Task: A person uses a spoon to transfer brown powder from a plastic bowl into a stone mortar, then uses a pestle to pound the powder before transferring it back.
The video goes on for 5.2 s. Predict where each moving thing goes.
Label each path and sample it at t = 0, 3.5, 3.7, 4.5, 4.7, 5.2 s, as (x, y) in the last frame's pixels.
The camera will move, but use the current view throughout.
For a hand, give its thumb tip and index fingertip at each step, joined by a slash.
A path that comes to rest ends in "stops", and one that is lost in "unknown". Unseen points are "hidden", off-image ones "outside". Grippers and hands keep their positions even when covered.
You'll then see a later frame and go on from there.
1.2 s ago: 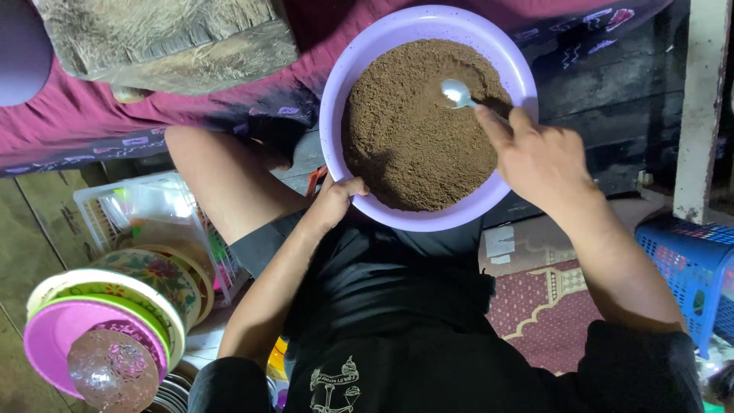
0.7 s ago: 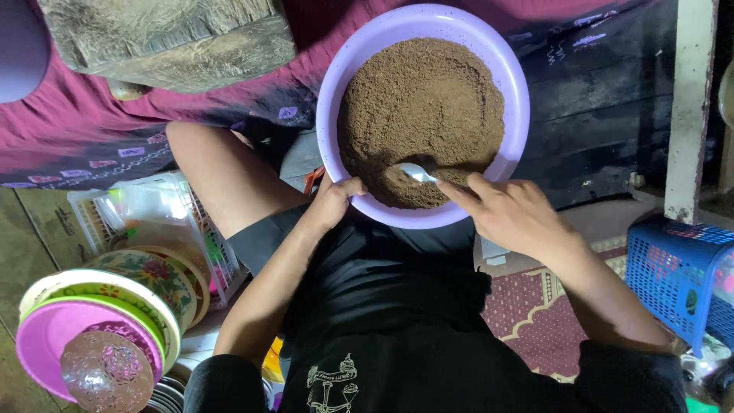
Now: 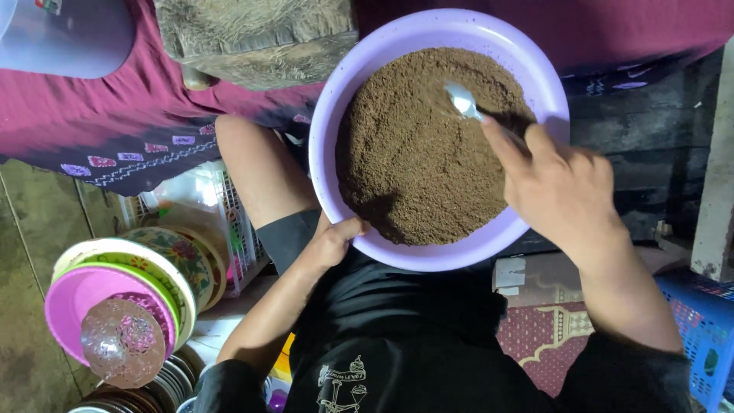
purple plastic bowl of brown powder: (438, 140) (357, 155) (370, 151) (408, 136) (411, 134) (437, 110)
metal spoon: (477, 115) outside stops
rectangular stone mortar: (258, 34) hidden outside outside stops
left hand: (367, 230)/(362, 232) (303, 234)/(308, 210) (312, 231)/(319, 209) (341, 205)/(349, 187) (342, 206)/(350, 190) (362, 185)/(363, 145)

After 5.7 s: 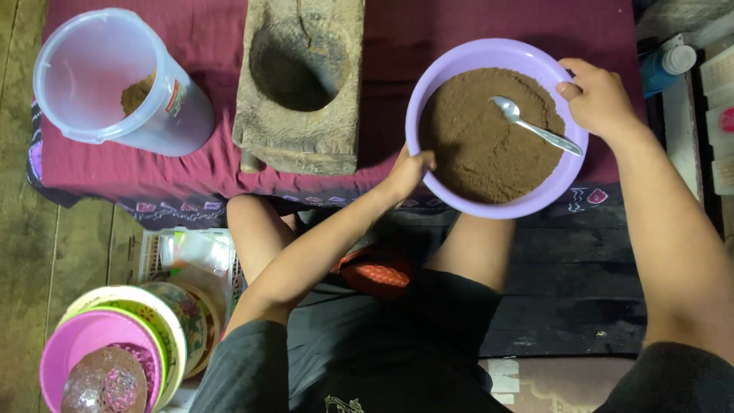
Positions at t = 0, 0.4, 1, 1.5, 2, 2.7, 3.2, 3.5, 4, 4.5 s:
purple plastic bowl of brown powder: (497, 128) (506, 117) (496, 113) (496, 113) (496, 113) (496, 113) (496, 113) (496, 113) (489, 113) (476, 99)
rectangular stone mortar: (300, 76) (300, 76) (297, 58) (304, 64) (334, 42) (363, 2) outside outside (320, 8) (320, 8)
left hand: (429, 163)/(431, 153) (439, 145)/(443, 125) (352, 172)/(366, 113) (316, 164)/(337, 97) (302, 119)/(330, 91) (286, 12)/(319, 8) (261, 15)/outside (306, 44)/outside (433, 129)/(412, 109) (312, 53)/(305, 2)
right hand: (565, 89)/(562, 64) (566, 77)/(560, 56) (333, 31)/outside (307, 54)/(270, 3) (350, 9)/outside outside unknown

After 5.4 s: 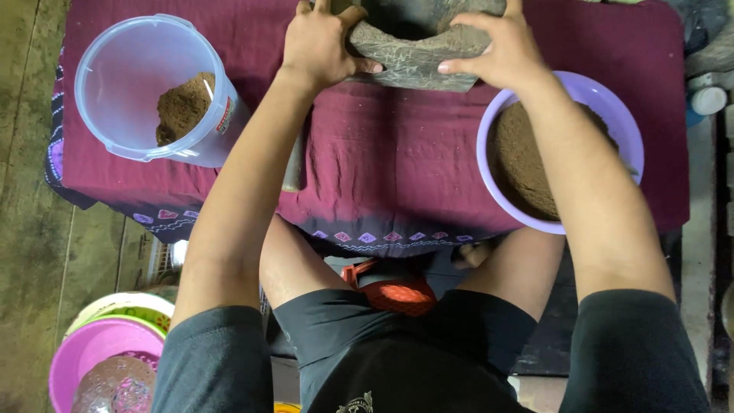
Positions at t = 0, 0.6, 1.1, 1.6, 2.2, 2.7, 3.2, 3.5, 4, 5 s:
purple plastic bowl of brown powder: (550, 153) (550, 153) (550, 153) (608, 225) (521, 270) (414, 237) (417, 234) (417, 236) (419, 232) (414, 257)
metal spoon: (631, 170) (631, 170) (631, 170) (631, 170) (631, 170) (631, 170) (631, 170) (631, 170) (456, 232) (457, 224)
rectangular stone mortar: (419, 34) (413, 41) (418, 77) stops
left hand: (375, 73)/(361, 12) (373, 64)/(365, 19) (425, 170)/(411, 127) (520, 250)/(506, 219) (436, 281)/(424, 263) (347, 239)/(329, 232) (350, 241)/(336, 216) (350, 242)/(341, 220) (340, 240)/(339, 211) (326, 235)/(346, 209)
right hand: (446, 74)/(454, 21) (447, 63)/(459, 22) (579, 161)/(634, 116) (691, 236)/(691, 218) (603, 284)/(608, 266) (494, 237)/(495, 226) (497, 245)/(501, 227) (499, 249)/(513, 224) (471, 260)/(473, 246) (481, 226)/(481, 216)

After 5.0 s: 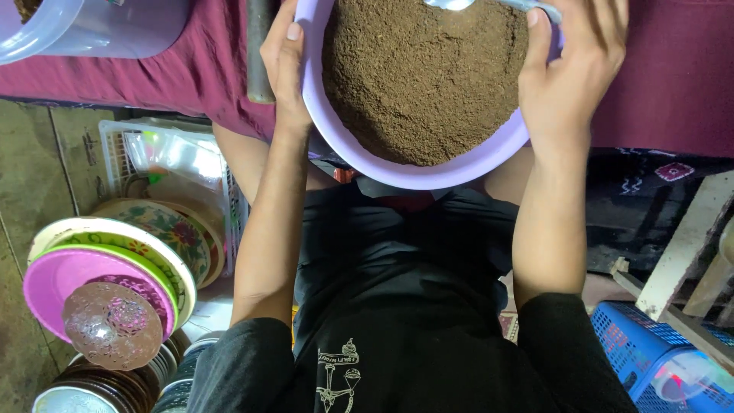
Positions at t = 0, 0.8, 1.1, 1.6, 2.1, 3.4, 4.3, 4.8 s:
purple plastic bowl of brown powder: (430, 71) (430, 72) (428, 71) (423, 59) (411, 51) (431, 52) (432, 59) (437, 65)
metal spoon: (505, 3) outside stops
left hand: (297, 34)/outside (295, 32)/outside (293, 30)/outside (292, 36)/outside (280, 29)/outside (284, 11)/outside (278, 18)/outside (358, 77)/(380, 62)
right hand: (535, 14)/outside (444, 76)/(449, 64) (445, 71)/(447, 69) (468, 49)/(470, 44) outside (506, 82)/(535, 26) (509, 91)/(534, 33) (510, 94)/(536, 29)

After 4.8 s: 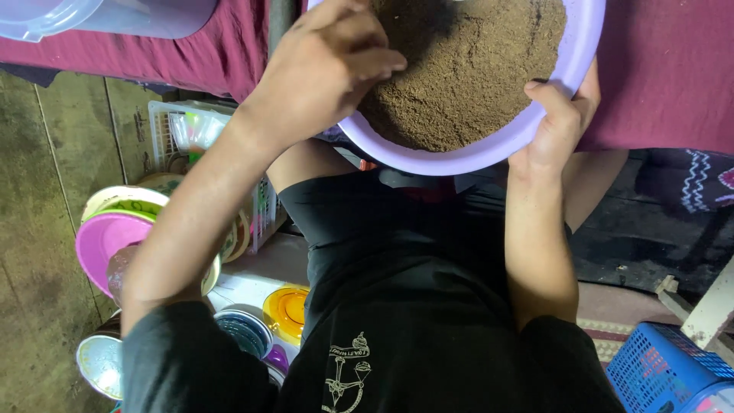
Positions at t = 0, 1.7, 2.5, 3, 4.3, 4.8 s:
purple plastic bowl of brown powder: (459, 63) (449, 37) (446, 63) (445, 75) (414, 60) (414, 45)
right hand: (535, 96)/(566, 29) (530, 101)/(557, 35) (536, 104)/(570, 23) (538, 104)/(584, 28) (367, 112)/(370, 109) (395, 34)/(389, 36)

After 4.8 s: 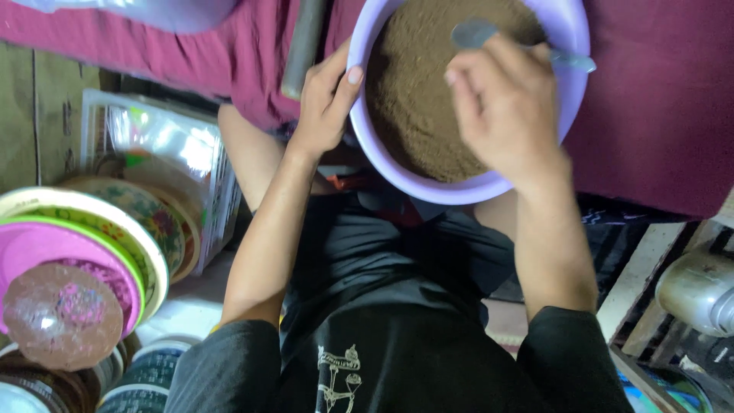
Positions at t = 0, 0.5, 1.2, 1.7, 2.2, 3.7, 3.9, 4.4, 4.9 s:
purple plastic bowl of brown powder: (468, 83) (445, 82) (460, 71) (457, 77) (452, 85) (451, 65) (455, 63) (460, 68) (465, 81)
left hand: (357, 71)/(365, 29) (339, 71)/(353, 38) (339, 60)/(361, 61) (332, 61)/(351, 77) (325, 68)/(345, 79) (339, 29)/(364, 21) (351, 40)/(368, 6) (359, 120)/(350, 74) (326, 19)/outside

